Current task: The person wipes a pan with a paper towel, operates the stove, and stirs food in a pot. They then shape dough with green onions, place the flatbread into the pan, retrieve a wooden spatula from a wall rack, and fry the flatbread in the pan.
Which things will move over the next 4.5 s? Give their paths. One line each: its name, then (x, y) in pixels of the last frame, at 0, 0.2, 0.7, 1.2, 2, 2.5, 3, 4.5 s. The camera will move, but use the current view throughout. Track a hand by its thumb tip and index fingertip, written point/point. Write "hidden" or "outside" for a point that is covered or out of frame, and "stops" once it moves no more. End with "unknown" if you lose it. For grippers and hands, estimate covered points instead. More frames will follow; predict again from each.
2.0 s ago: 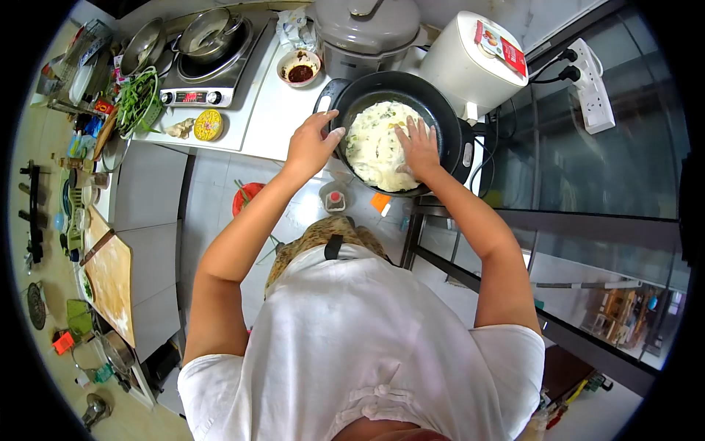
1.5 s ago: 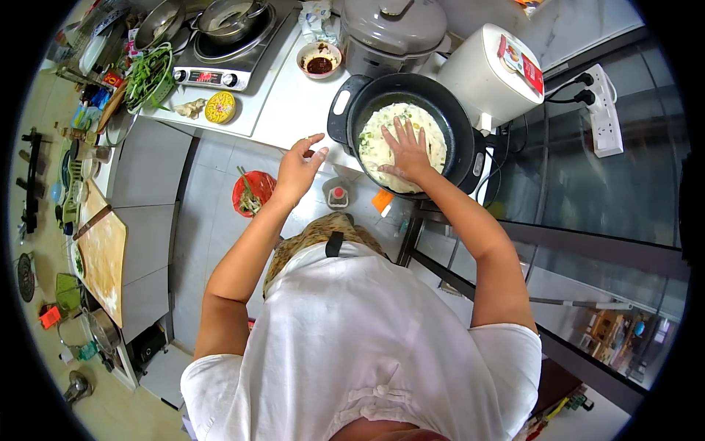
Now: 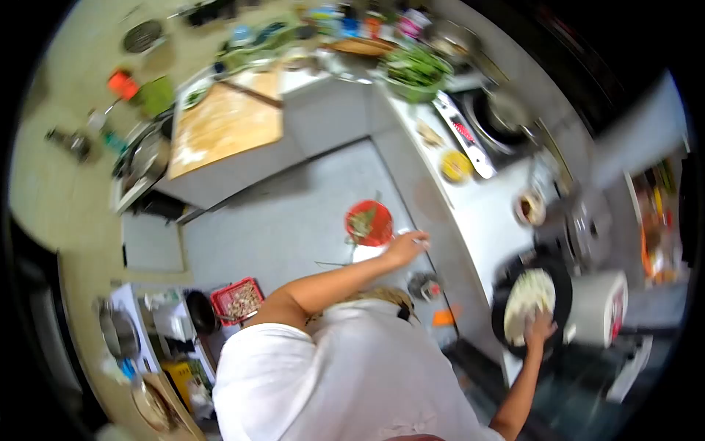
green onion flatbread: (529, 305) (501, 314) (501, 314) hidden hidden hidden hidden hidden
left hand: (425, 246)/(427, 236) (386, 223)/(388, 213) (248, 218)/(246, 209) (195, 243)/(194, 239) (104, 190)/(106, 189) (70, 164)/(71, 165) (61, 146)/(59, 149) (62, 136)/(57, 141)
right hand: (524, 317)/(536, 307) (526, 283)/(540, 267) (381, 186)/(371, 158) (267, 174)/(256, 154) (170, 132)/(163, 123) (146, 133)/(140, 127) (134, 146)/(130, 140) (129, 152)/(124, 146)

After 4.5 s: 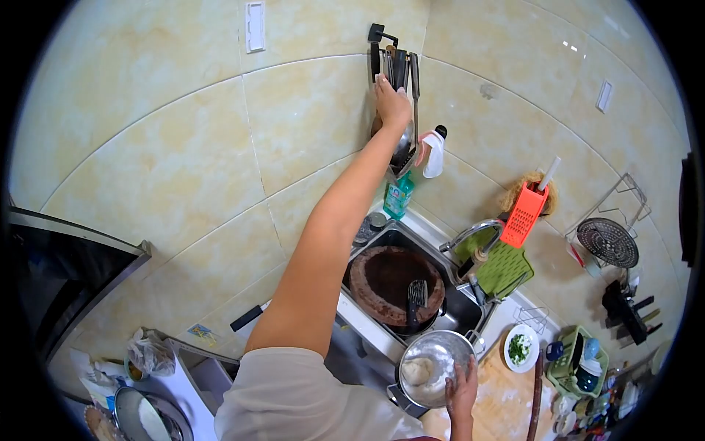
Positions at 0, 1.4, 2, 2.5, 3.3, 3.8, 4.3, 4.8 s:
wooden spatula: hidden (386, 111) (386, 111) (393, 106) (382, 90) (424, 104) (419, 109) (426, 117)
metal spatula: hidden (367, 120) (370, 120) (372, 120) (350, 121) (356, 112) (361, 109) (369, 118)
left hand: (401, 89)/(380, 74) (381, 85)/(370, 86) (383, 78)/(371, 84) (382, 77)/(378, 87) (364, 70)/(363, 80) (373, 68)/(376, 77) (373, 74)/(370, 86) (370, 79)/(369, 88)
right hand: (450, 382)/(458, 367) (442, 378)/(450, 363) (430, 328)/(433, 306) (395, 145)/(403, 135) (396, 126)/(391, 123) (427, 146)/(424, 143) (425, 159)/(425, 149) (430, 172)/(427, 166)

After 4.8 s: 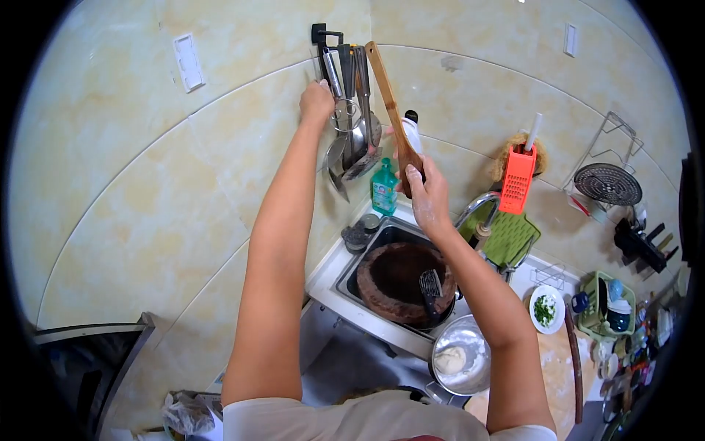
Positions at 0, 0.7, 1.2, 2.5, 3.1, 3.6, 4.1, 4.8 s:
wooden spatula: (393, 114) (422, 130) (493, 184) hidden hidden hidden hidden hidden
left hand: (325, 83)/(325, 92) (323, 85)/(324, 89) (335, 101)/(320, 90) unknown
right hand: (412, 168)/(407, 161) (434, 186)/(429, 179) (459, 228)/(455, 217) unknown

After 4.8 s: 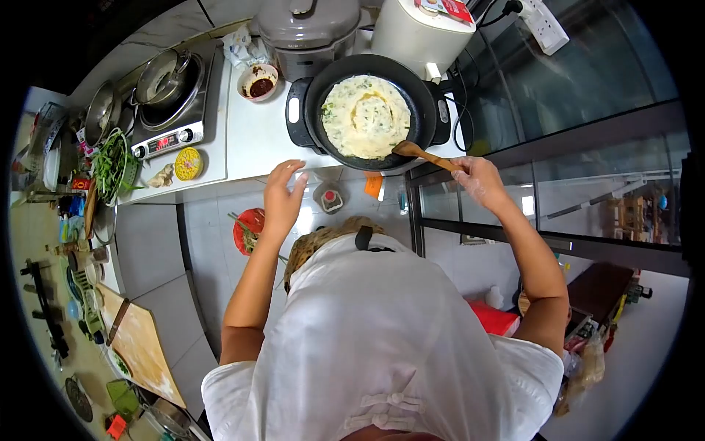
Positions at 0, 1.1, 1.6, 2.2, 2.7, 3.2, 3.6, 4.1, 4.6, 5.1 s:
green onion flatbread: (366, 116) (368, 113) (367, 112) (365, 109) (363, 107) (365, 110) (379, 119) (394, 110) (330, 131) (357, 123)
wooden spatula: (434, 159) (441, 159) (418, 161) (410, 152) (412, 152) (419, 150) (438, 153) (463, 104) (333, 117) (383, 134)
left hand: (307, 177)/(304, 167) (387, 143)/(383, 139) (387, 138)/(376, 131) (370, 125)/(368, 120) (378, 129)/(379, 118) (387, 131)/(384, 121) (407, 139)/(402, 134) (436, 96)/(427, 98) (279, 126)/(274, 117) (319, 125)/(316, 117)
right hand: (456, 173)/(455, 163) (461, 170)/(460, 163) (431, 181)/(430, 176) (417, 167)/(417, 170) (422, 166)/(422, 175) (432, 165)/(432, 172) (458, 170)/(456, 176) (491, 113)/(493, 124) (347, 114)/(364, 117) (419, 139)/(419, 137)

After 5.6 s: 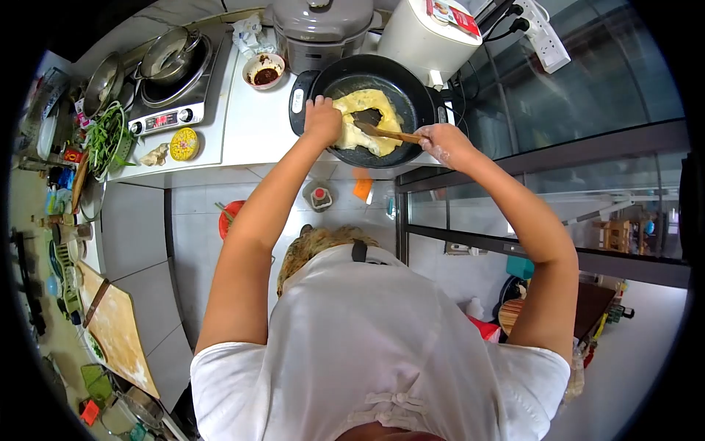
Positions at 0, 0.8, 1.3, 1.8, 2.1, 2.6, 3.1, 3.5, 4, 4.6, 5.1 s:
wooden spatula: (394, 135) (377, 151) (409, 134) (410, 157) (428, 143) (419, 146) (427, 145) (413, 131) (413, 140) (399, 130) (374, 124)
left hand: (335, 123)/(332, 114) (337, 125)/(341, 122) (337, 134)/(338, 133) (336, 116)/(340, 114) (339, 114)/(343, 110) (352, 105)/(357, 99) (351, 104)/(354, 99) (344, 102)/(348, 96) (329, 91)/(333, 86) (326, 99)/(330, 94) (306, 105)/(309, 99)
right hand: (424, 140)/(419, 136) (398, 179)/(401, 169) (441, 161)/(441, 158) (437, 172)/(433, 169) (462, 166)/(461, 167) (442, 171)/(437, 162) (444, 168)/(440, 166) (441, 159)/(435, 152) (437, 172)/(436, 164) (429, 161)/(427, 148) (396, 150)/(397, 142)

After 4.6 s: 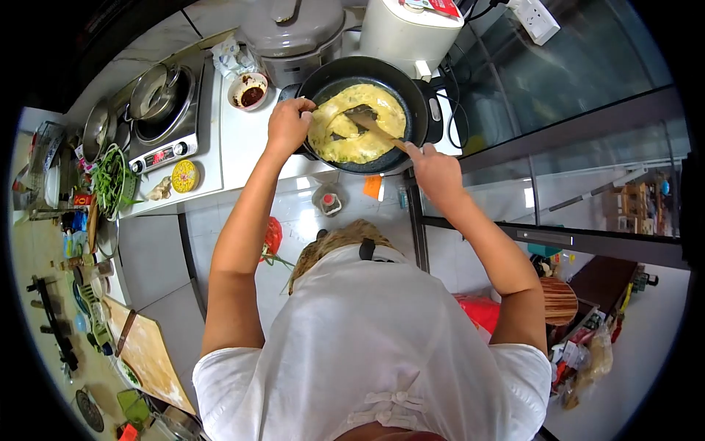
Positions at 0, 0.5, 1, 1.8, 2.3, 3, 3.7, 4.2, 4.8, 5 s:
wooden spatula: (386, 135) (358, 133) (364, 129) (355, 120) (366, 130) (377, 132) (363, 127) (361, 121) (376, 129) (380, 133)
left hand: (306, 115)/(311, 109) (287, 125)/(290, 117) (279, 127)/(284, 118) (290, 128)/(293, 121) (299, 125)/(303, 119) (293, 126)/(296, 119) (300, 120)/(303, 114) (320, 118)/(322, 120) (319, 109)/(317, 108) (311, 110)/(317, 103)
right hand: (421, 163)/(417, 149) (385, 156)/(385, 148) (388, 156)/(389, 143) (379, 142)/(375, 132) (394, 154)/(391, 145) (398, 153)/(398, 147) (387, 149)/(383, 136) (391, 143)/(382, 127) (403, 152)/(400, 139) (407, 155)/(402, 142)

